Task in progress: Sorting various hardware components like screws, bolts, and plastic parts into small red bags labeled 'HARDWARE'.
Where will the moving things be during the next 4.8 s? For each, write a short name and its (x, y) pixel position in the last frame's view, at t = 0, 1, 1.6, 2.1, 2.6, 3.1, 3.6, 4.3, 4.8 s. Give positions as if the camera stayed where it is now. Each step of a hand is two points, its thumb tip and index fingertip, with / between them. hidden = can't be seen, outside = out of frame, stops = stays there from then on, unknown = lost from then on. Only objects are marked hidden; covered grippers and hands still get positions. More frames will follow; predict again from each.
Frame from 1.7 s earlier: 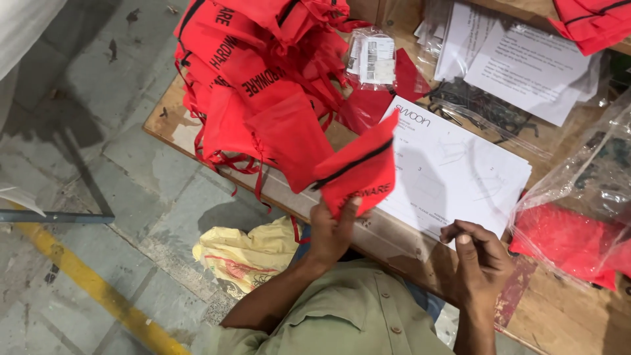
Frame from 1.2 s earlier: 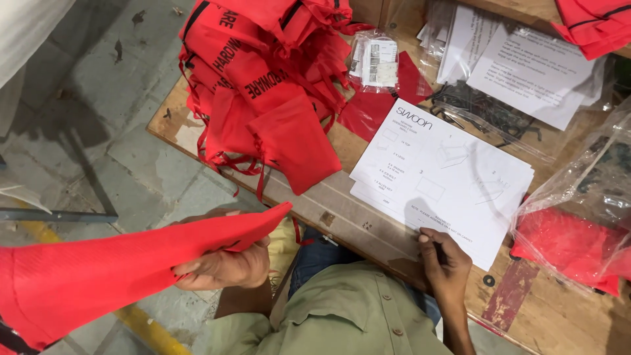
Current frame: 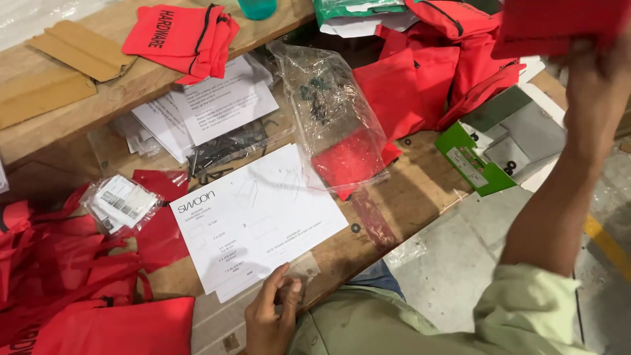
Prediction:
Swoon care instruction sheets: (225, 101) (225, 101) (225, 101) (225, 101) (201, 111) (176, 125) (184, 227) (185, 230) (182, 238)
flat clear plastic sleeve: (237, 146) (237, 146) (237, 146) (237, 146) (212, 148) (170, 129) (201, 251) (202, 262) (203, 284)
left hand: (296, 285)/(284, 267) (263, 295)/(252, 280) (245, 302)/(238, 292) (242, 301)/(235, 292) (246, 298)/(239, 288) (241, 297)/(235, 288) (235, 279)/(214, 265) (232, 288)/(199, 280) (227, 312)/(187, 307)
right hand: (585, 50)/(602, 23) (386, 205)/(373, 194) (305, 256)/(286, 250) (239, 143)/(228, 134) (237, 160)/(217, 138) (192, 113)/(192, 112) (227, 246)/(221, 241) (218, 260)/(210, 251) (223, 284)/(213, 271)

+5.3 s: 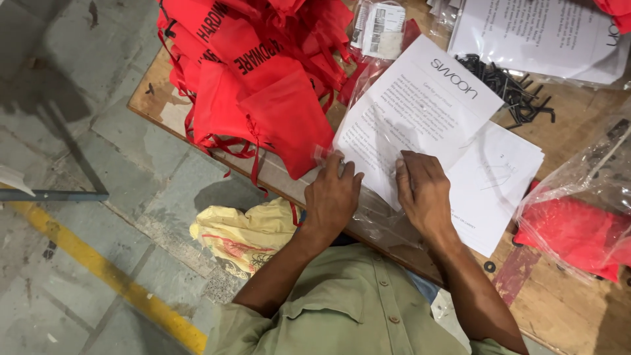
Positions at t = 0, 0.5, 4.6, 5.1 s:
Swoon care instruction sheets: (416, 120) (424, 116) (422, 133) (366, 161)
flat clear plastic sleeve: (377, 163) (374, 165) hidden outside
left hand: (362, 177)/(352, 169) (370, 175)/(360, 131) (327, 151)/(327, 148) (245, 182)/(237, 167)
right hand: (399, 165)/(401, 157) (377, 180)/(384, 167) outside outside

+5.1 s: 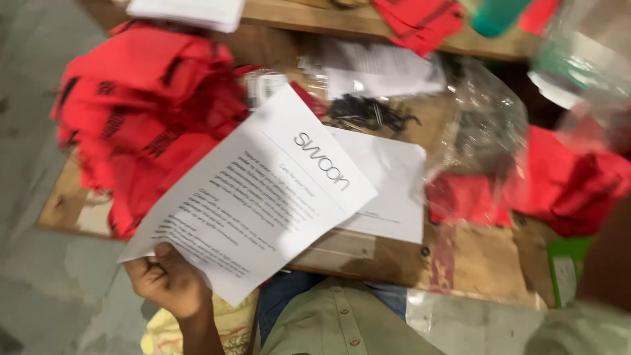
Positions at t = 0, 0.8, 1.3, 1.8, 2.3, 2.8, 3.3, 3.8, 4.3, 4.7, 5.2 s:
Swoon care instruction sheets: (258, 195) (277, 206) (287, 212) (283, 214) (270, 216) (288, 216) (300, 224) (313, 202) (350, 139) (371, 83) (364, 84)
flat clear plastic sleeve: (596, 84) outside (405, 5) (402, 7) (393, 58) stops
stack of flat red HARDWARE pouches: (419, 20) (419, 20) (419, 20) (419, 20) (419, 21) (456, 55) (406, 12) (423, 45) stops
left hand: (163, 240)/(154, 229) (182, 241)/(184, 235) (197, 234)/(196, 228) (201, 229)/(199, 221) (187, 240)/(185, 229) (203, 231)/(206, 226) (209, 236)/(212, 229) (238, 207)/(241, 212) (257, 214)/(239, 196) (296, 213)/(294, 202) (366, 130)/(372, 120)
right hand: outside (428, 36)/(428, 33) (409, 57)/(393, 62) (420, 72)/(438, 34) (446, 47)/(438, 43) (507, 56)/(505, 20) (419, 51)/(416, 16) (372, 180)/(365, 159) (397, 178)/(398, 166) (376, 124)/(388, 111) (372, 129)/(379, 116)

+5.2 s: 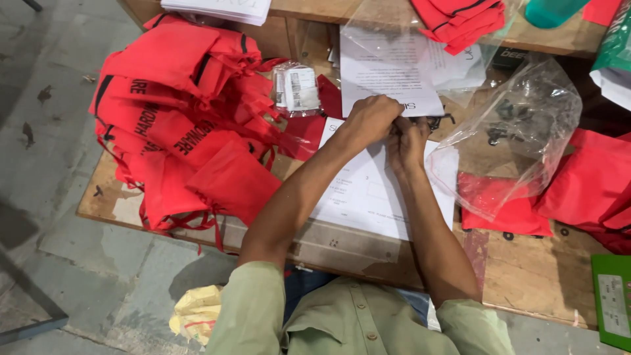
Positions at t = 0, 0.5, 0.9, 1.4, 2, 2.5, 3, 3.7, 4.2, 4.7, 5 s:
Swoon care instruction sheets: (389, 71) (387, 73) (386, 72) (386, 80) (381, 80) (529, 259) (547, 348) (531, 310) (530, 291) (501, 284) (501, 284)
flat red fabric bag: (503, 205) (503, 205) (503, 205) (503, 205) (503, 205) (503, 205) (503, 205) (523, 181) (526, 195) (497, 205) (497, 205)
clear plastic bag of black bolts: (515, 133) (515, 133) (515, 133) (515, 133) (515, 133) (515, 133) (515, 133) (566, 147) (501, 143) stops
left hand: (391, 120)/(398, 110) (364, 129)/(379, 108) (337, 175)/(347, 164) (334, 181)/(343, 173) (337, 184)/(345, 175) (336, 186)/(345, 178) (480, 243)/(503, 236) (528, 206)/(544, 201) (515, 225)/(526, 223) (486, 261)/(501, 253) (372, 263)/(381, 254)
right hand: (398, 118)/(405, 104) (396, 120)/(395, 107) (370, 134)/(380, 117) (396, 114)/(436, 93) (420, 101)/(416, 106) (582, 354)/(580, 340) outside outside (586, 353)/(589, 340) outside (518, 297)/(519, 290)

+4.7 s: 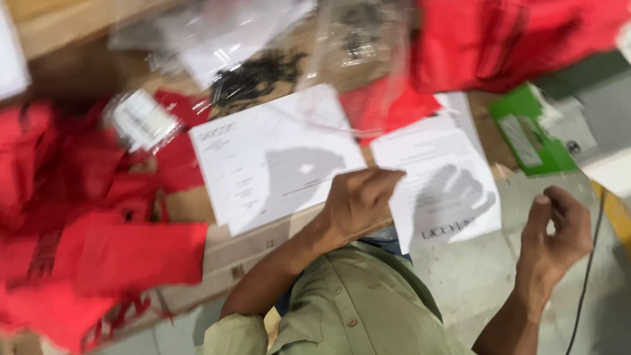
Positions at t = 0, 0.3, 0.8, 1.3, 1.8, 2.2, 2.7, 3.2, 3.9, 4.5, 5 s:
red zippered HARDWARE pouch: hidden hidden hidden hidden hidden outside (224, 221) (232, 225) (239, 227) (269, 238) (241, 255)
left hand: (391, 186)/(399, 171) (303, 248)/(304, 237) (267, 260)/(258, 258) (262, 260)/(255, 259) (261, 261)/(256, 258) (258, 260)/(251, 258) (254, 263)/(219, 266) (259, 249)/(244, 233) (263, 250)/(241, 221) (260, 257)/(235, 225) (221, 270)/(202, 245)
right hand: (538, 204)/(545, 197) (435, 198)/(434, 190) (365, 208)/(365, 200) (330, 210)/(321, 198) (322, 140)/(299, 134) outside (230, 180)/(195, 142) (241, 269)/(230, 252) (247, 275)/(235, 259) (257, 258)/(242, 249) (270, 237)/(266, 212)

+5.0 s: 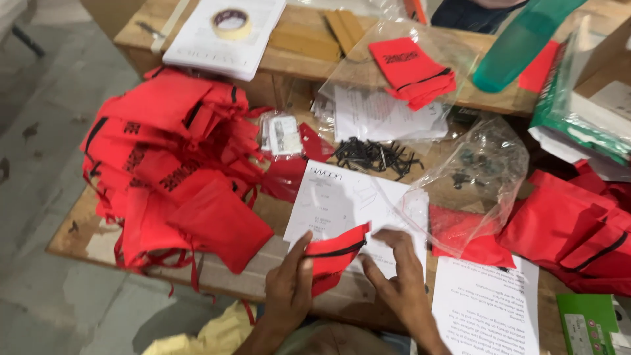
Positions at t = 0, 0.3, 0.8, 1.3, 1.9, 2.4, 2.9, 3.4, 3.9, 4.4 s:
red zippered HARDWARE pouch: (333, 258) (345, 271) (348, 250) (339, 250) (338, 243) (346, 233) (354, 219) (355, 217) (358, 223) (352, 225)
clear plastic bag of black bolts: (468, 182) (468, 182) (468, 182) (468, 182) (468, 182) (479, 165) (488, 160) (493, 165) (502, 172) (492, 171)
left hand: (308, 260)/(307, 233) (337, 274)/(336, 246) (326, 263)/(332, 251) (311, 268)/(323, 250) (316, 259)/(324, 243) (321, 253)/(334, 234) (348, 218)/(354, 207) (350, 213)/(357, 203) (354, 217)/(360, 207) (348, 222)/(355, 211)
right hand: (364, 258)/(376, 238) (366, 268)/(363, 261) (375, 236)/(378, 227) (373, 162)/(371, 159) (390, 205)/(388, 207) (413, 206)/(410, 198) (461, 165)/(463, 163) (486, 156)/(485, 154) (491, 166)/(487, 162) (520, 158)/(514, 151)

